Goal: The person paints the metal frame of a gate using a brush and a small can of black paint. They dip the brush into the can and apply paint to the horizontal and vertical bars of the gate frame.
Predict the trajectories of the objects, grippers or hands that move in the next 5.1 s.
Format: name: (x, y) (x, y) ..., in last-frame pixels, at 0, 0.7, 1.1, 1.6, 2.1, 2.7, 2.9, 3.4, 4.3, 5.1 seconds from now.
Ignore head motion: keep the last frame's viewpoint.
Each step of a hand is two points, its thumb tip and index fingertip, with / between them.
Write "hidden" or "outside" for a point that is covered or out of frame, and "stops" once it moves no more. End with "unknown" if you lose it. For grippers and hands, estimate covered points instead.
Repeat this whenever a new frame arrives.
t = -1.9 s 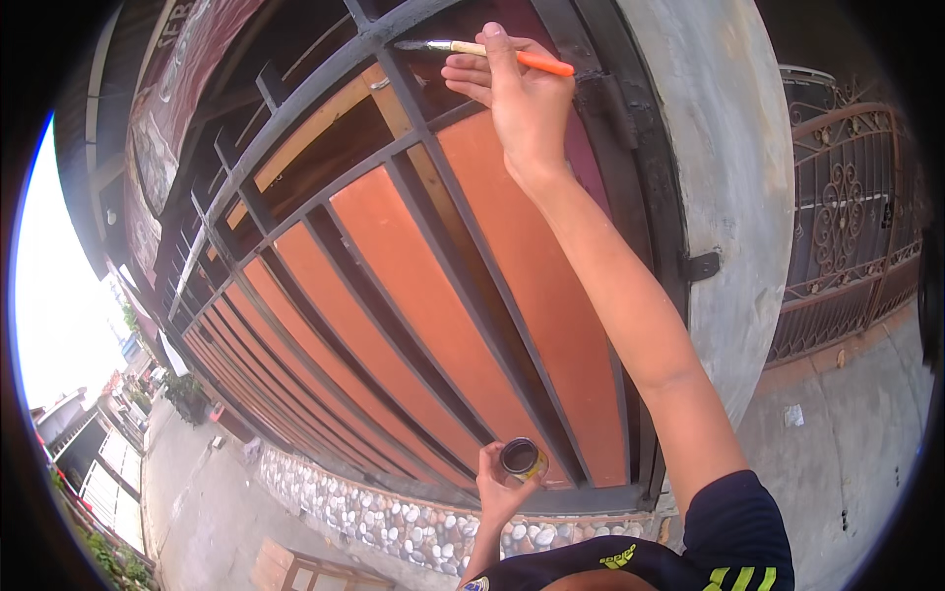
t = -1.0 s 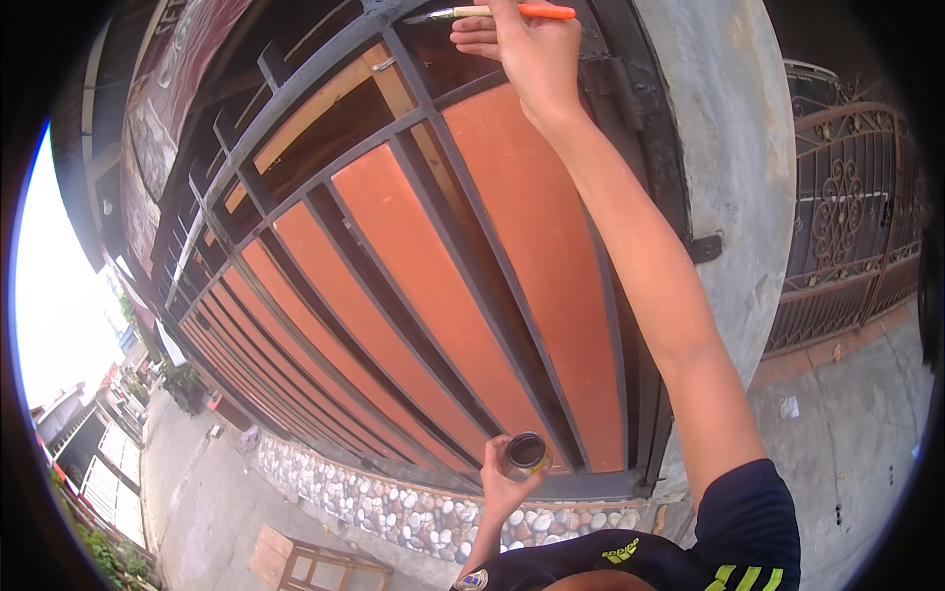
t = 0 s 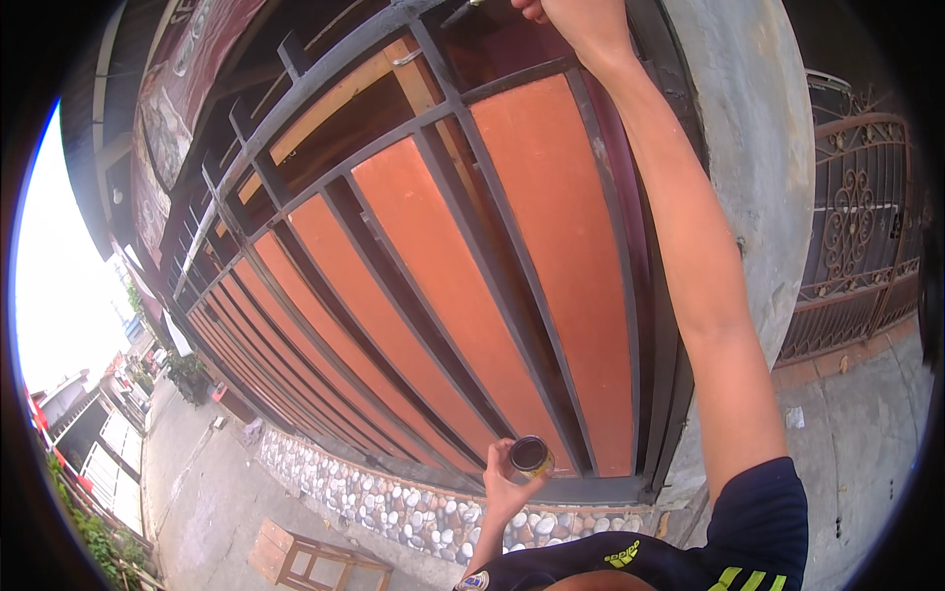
orange-handled paintbrush: (474, 4) (497, 26) (496, 23) (487, 15) (507, 29) (512, 26) (492, 28) (507, 26) (495, 37) (484, 50)
right hand: outside outside/(511, 8) outside/(501, 15) outside/(480, 26) (494, 28)/(494, 26) (499, 25)/(497, 24) (476, 27)/(472, 23) (496, 27)/(495, 22) (484, 39)/(481, 30) (483, 61)/(472, 45)

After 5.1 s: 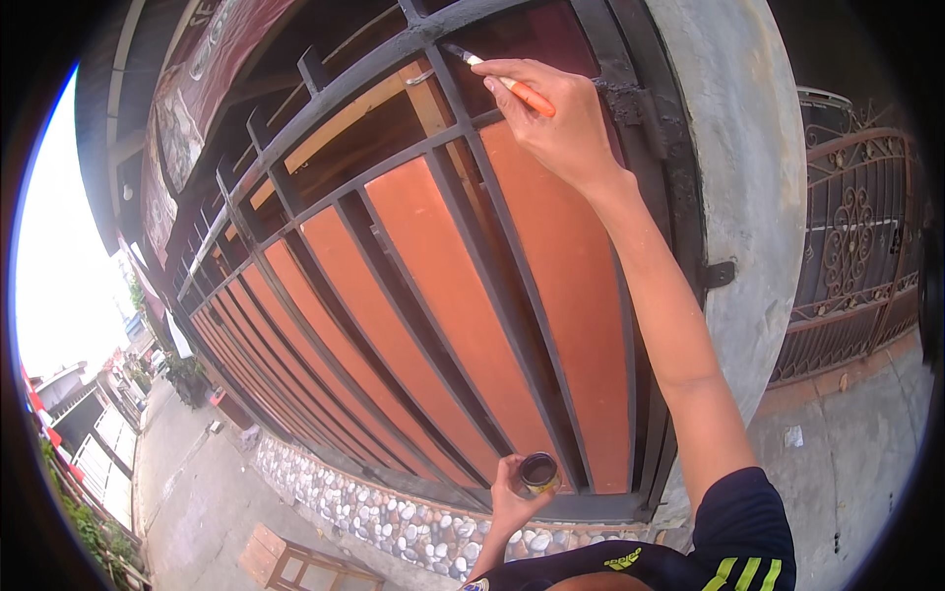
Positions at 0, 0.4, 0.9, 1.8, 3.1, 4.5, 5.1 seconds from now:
orange-handled paintbrush: (496, 77) (489, 71) (493, 76) (495, 72) (500, 78) (528, 69) (573, 48)
small can of black paint: (539, 473) (542, 471) (542, 470) (549, 470) (547, 452) (540, 453) (552, 457)
left hand: (556, 486)/(525, 459) (559, 484)/(529, 457) (558, 481)/(528, 455) (567, 482)/(535, 458) (554, 470)/(540, 436) (545, 471)/(537, 436) (554, 476)/(550, 440)
right hand: (494, 87)/(485, 72) (481, 76)/(472, 61) (492, 87)/(482, 72) (487, 80)/(474, 64) (491, 82)/(485, 66) (520, 76)/(524, 48) (556, 50)/(557, 30)

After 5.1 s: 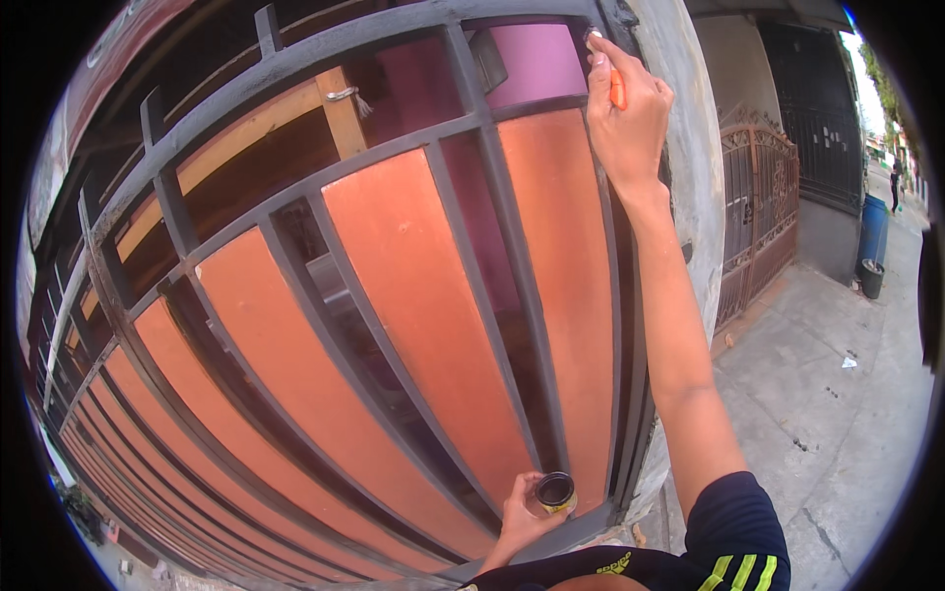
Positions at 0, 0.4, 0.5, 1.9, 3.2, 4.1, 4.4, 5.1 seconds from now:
orange-handled paintbrush: (604, 62) (608, 62) (595, 71) (565, 61) (552, 76) (590, 67) (588, 68) (586, 59)
right hand: (592, 60)/(586, 44) (597, 61)/(591, 46) (591, 71)/(583, 56) (565, 64)/(555, 52) (547, 90)/(538, 68) (585, 70)/(577, 52) (581, 73)/(574, 57) (582, 61)/(575, 48)

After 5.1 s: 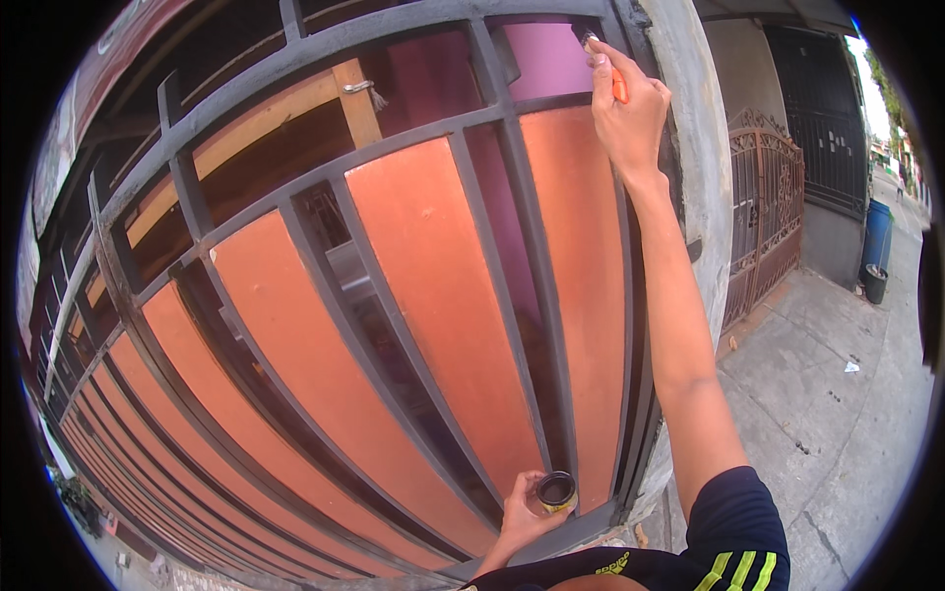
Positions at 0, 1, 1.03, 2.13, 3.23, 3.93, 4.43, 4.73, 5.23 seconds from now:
orange-handled paintbrush: (601, 58) (569, 54) (560, 54) (555, 69) (555, 67) (636, 272) (585, 457) (538, 474) (506, 513)
small can of black paint: (557, 492) (555, 495) (555, 495) (552, 496) hidden (551, 497) (533, 523) (551, 533) (554, 539)
right hand: (597, 60)/(590, 47) (572, 58)/(560, 46) (565, 58)/(552, 45) (567, 89)/(562, 62) (567, 80)/(564, 57) (666, 316)/(643, 279) (623, 456)/(605, 454) (580, 478)/(560, 476) (543, 507)/(539, 498)

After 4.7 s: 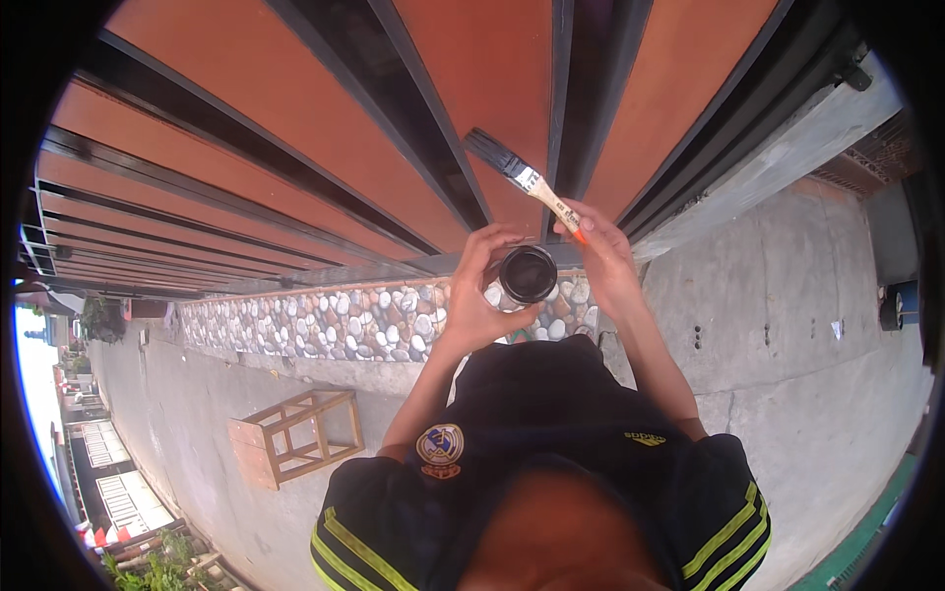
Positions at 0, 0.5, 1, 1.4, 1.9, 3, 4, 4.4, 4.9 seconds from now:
orange-handled paintbrush: (537, 188) (481, 226) (448, 225) (436, 220) (421, 215) (357, 321) (339, 472) (289, 474) (263, 454)
small can of black paint: (527, 275) (527, 284) (492, 267) (483, 257) (466, 250) (408, 329) (382, 458) (323, 462) (294, 443)
left hand: (538, 303)/(521, 234) (541, 310)/(521, 229) (509, 293)/(487, 218) (498, 283)/(470, 209) (484, 273)/(452, 205) (440, 341)/(383, 298) (408, 457)/(347, 444) (346, 462)/(292, 452) (314, 444)/(267, 433)
right hand: (589, 219)/(564, 202) (529, 234)/(529, 219) (549, 186)/(534, 169) unknown

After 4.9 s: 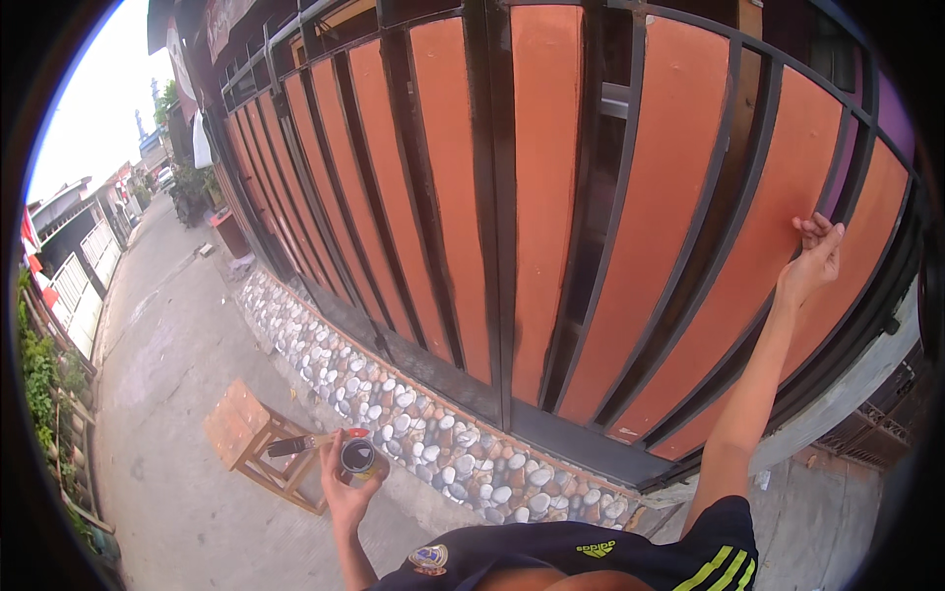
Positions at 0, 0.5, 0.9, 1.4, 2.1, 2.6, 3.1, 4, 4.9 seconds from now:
orange-handled paintbrush: (317, 440) (324, 437) (338, 421) (335, 418) (359, 428) (449, 459) (530, 509) (648, 528) (662, 521)
small can of black paint: (362, 458) (367, 456) (376, 443) (369, 442) (388, 458) (482, 494) (561, 542) (656, 565) (671, 565)
left hand: (382, 475)/(341, 429) (386, 472)/(347, 425) (395, 463)/(360, 412) (386, 455)/(357, 407) (404, 474)/(379, 422) (491, 516)/(479, 453) (568, 562)/(560, 501) (652, 584)/(673, 525) (664, 586)/(689, 528)
right hand: (834, 213)/(818, 195) (862, 144)/(851, 130) (693, 398)/(690, 406) (791, 316)/(798, 291) outside (639, 565)/(641, 565) outside (678, 539)/(669, 523) (679, 530)/(671, 525)

